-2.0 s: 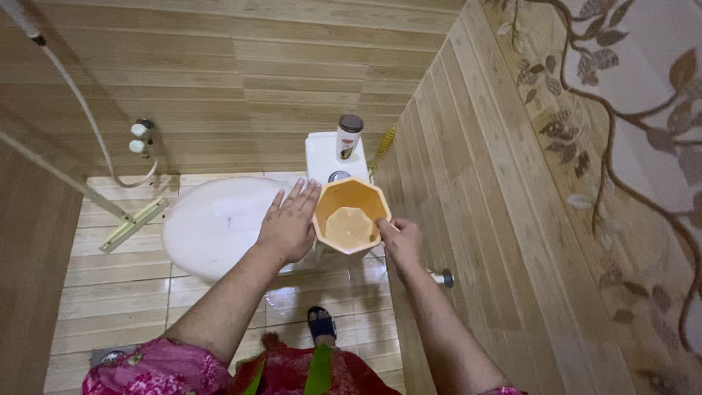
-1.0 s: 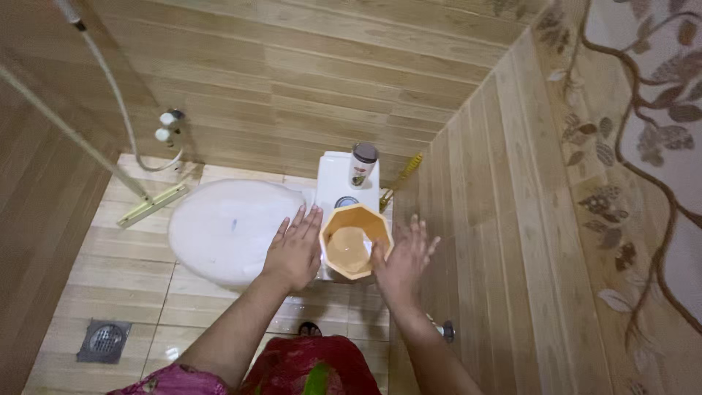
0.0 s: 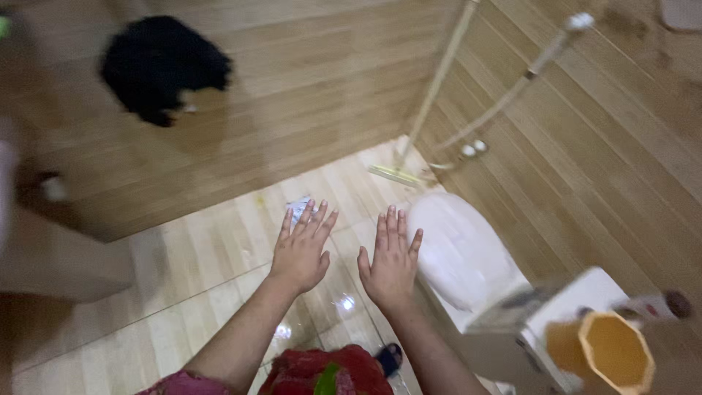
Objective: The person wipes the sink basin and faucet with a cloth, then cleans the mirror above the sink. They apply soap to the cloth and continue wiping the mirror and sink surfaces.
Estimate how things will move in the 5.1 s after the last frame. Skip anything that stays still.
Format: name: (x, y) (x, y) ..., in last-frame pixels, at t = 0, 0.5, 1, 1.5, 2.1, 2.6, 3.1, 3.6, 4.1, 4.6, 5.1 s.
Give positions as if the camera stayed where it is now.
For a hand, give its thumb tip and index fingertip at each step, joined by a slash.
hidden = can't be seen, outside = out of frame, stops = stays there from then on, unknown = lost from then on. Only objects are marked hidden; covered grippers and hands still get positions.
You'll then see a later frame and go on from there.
left hand: (323, 256)/(333, 211) (182, 290)/(158, 243) (77, 302)/(19, 264) outside outside outside outside outside outside outside outside
right hand: (363, 250)/(385, 213) (214, 277)/(215, 232) (115, 268)/(92, 226) (44, 270)/(8, 234) outside outside outside outside outside outside outside

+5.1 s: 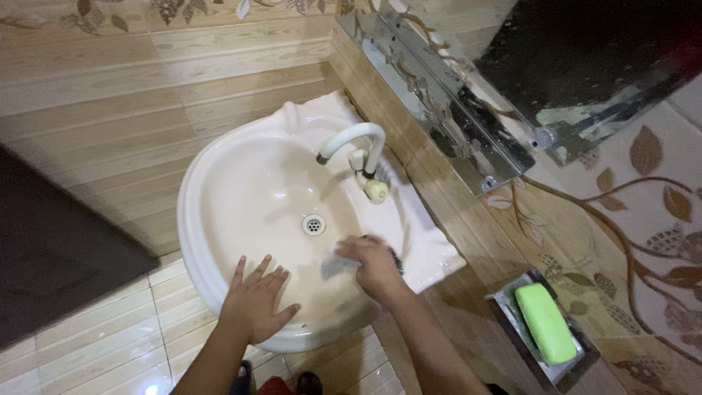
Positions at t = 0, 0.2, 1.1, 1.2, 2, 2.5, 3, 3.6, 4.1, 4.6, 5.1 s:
white and black cloth: (358, 260) (404, 245) (384, 243) (381, 255) (416, 264) (406, 262) (418, 259) (394, 276) (424, 267) (431, 263) (439, 266)
left hand: (296, 307)/(283, 271) (297, 305)/(283, 271) (296, 300)/(284, 274) (297, 300)/(283, 275) (298, 296)/(283, 277) (299, 297)/(283, 276) (301, 297)/(284, 277) (301, 298)/(287, 278) (304, 300)/(289, 279) (302, 302)/(287, 279) (321, 298)/(299, 269)
right hand: (367, 266)/(340, 249) (373, 252)/(386, 223) (358, 257)/(353, 252) (352, 275)/(355, 272) (400, 261)/(413, 235) (384, 267)/(409, 245) (395, 263)/(419, 242) (385, 280)/(402, 260) (411, 276)/(423, 255) (411, 267)/(429, 246) (418, 271)/(428, 247)

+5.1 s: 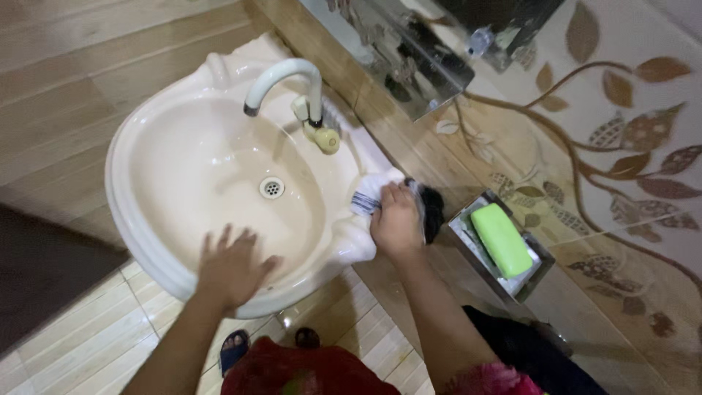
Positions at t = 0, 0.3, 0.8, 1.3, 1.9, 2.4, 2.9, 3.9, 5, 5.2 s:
white and black cloth: (395, 204) (374, 196) (386, 198) (381, 198) (385, 204) (383, 203) (386, 194) (380, 214) (385, 210) (386, 200)
left hand: (277, 256)/(253, 233) (358, 255)/(337, 205) (355, 264)/(336, 197) (364, 264)/(341, 199) (362, 267)/(343, 199) (362, 268)/(345, 201) (368, 266)/(347, 200) (360, 266)/(343, 193) (360, 264)/(346, 200) (362, 262)/(350, 200)
right hand: (375, 213)/(383, 187) (346, 209)/(348, 184) (369, 203)/(379, 178) (361, 202)/(374, 177) (368, 210)/(381, 187) (349, 212)/(372, 181) (358, 200)/(381, 172) (358, 225)/(372, 196) (367, 228)/(386, 196) (362, 209)/(389, 183)

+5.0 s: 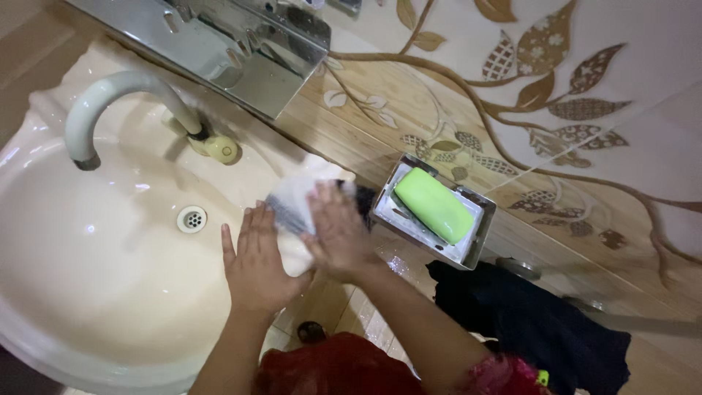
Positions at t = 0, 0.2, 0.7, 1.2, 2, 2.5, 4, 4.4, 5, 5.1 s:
white and black cloth: (316, 204) (314, 190) (315, 203) (263, 184) (257, 200) (293, 160) (294, 190) (283, 225) (282, 270) (272, 245)
left hand: (310, 271)/(268, 210) (311, 268)/(271, 210) (310, 271)/(274, 215) (314, 271)/(237, 217) (234, 292)/(195, 265) (231, 291)/(196, 268) (235, 293)/(209, 277) (236, 292)/(213, 277) (228, 290)/(218, 276) (229, 287)/(217, 274)
right hand: (302, 231)/(312, 188) (292, 212)/(312, 171) (299, 225)/(316, 182) (246, 216)/(246, 167) (241, 223)/(232, 199) (267, 178)/(280, 137) (285, 205)/(295, 187) (289, 231)/(277, 206) (267, 304)/(286, 291) (278, 257)/(266, 227)

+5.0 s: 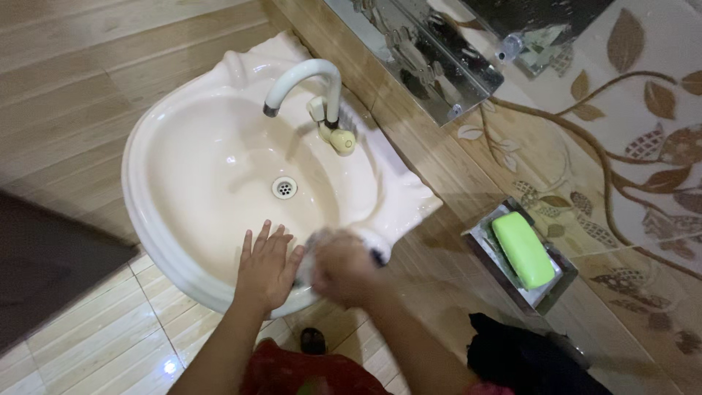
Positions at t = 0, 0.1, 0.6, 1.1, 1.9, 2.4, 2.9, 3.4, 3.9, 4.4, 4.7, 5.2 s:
white and black cloth: (342, 253) (346, 229) (350, 229) (220, 273) (273, 290) (223, 298) (308, 273) (209, 280) (298, 260) (258, 206) (239, 219) (267, 217)
left hand: (299, 249)/(288, 236) (301, 247)/(289, 234) (284, 274)/(267, 240) (190, 261)/(198, 237) (185, 256)/(193, 239) (183, 266)/(196, 246) (187, 266)/(195, 252) (195, 260)/(203, 241) (193, 219)/(187, 193) (190, 206)/(194, 193) (192, 201)/(196, 189) (194, 197)/(196, 192)
right hand: (321, 276)/(337, 274) (348, 240)/(347, 212) (337, 241)/(344, 212) (191, 273)/(208, 277) (275, 289)/(283, 269) (209, 303)/(230, 285) (302, 284)/(305, 262) (178, 277)/(200, 288) (269, 263)/(302, 239) (235, 197)/(270, 187) (214, 220)/(244, 200) (244, 211)/(281, 195)

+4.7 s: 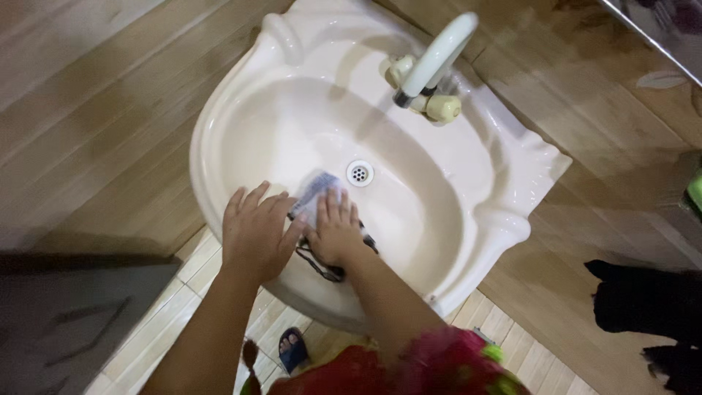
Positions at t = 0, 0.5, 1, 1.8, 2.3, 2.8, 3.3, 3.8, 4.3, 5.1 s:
white and black cloth: (327, 215) (358, 207) (386, 212) (337, 163) (295, 204) (231, 142) (221, 150) (253, 89) (270, 72) (382, 279)
left hand: (301, 216)/(292, 197) (306, 212)/(294, 201) (290, 220)/(280, 209) (308, 214)/(295, 196) (297, 212)/(282, 179) (267, 166)/(215, 144) (263, 161)/(190, 152) (263, 167)/(197, 152) (256, 167)/(186, 155) (361, 264)/(335, 240)
right hand: (303, 223)/(323, 191) (333, 206)/(365, 177) (359, 218)/(382, 186) (317, 173)/(334, 139) (280, 241)/(263, 204) (241, 167)/(218, 130) (218, 177)/(198, 151) (233, 102)/(236, 78) (241, 83)/(243, 56) (324, 317)/(306, 286)

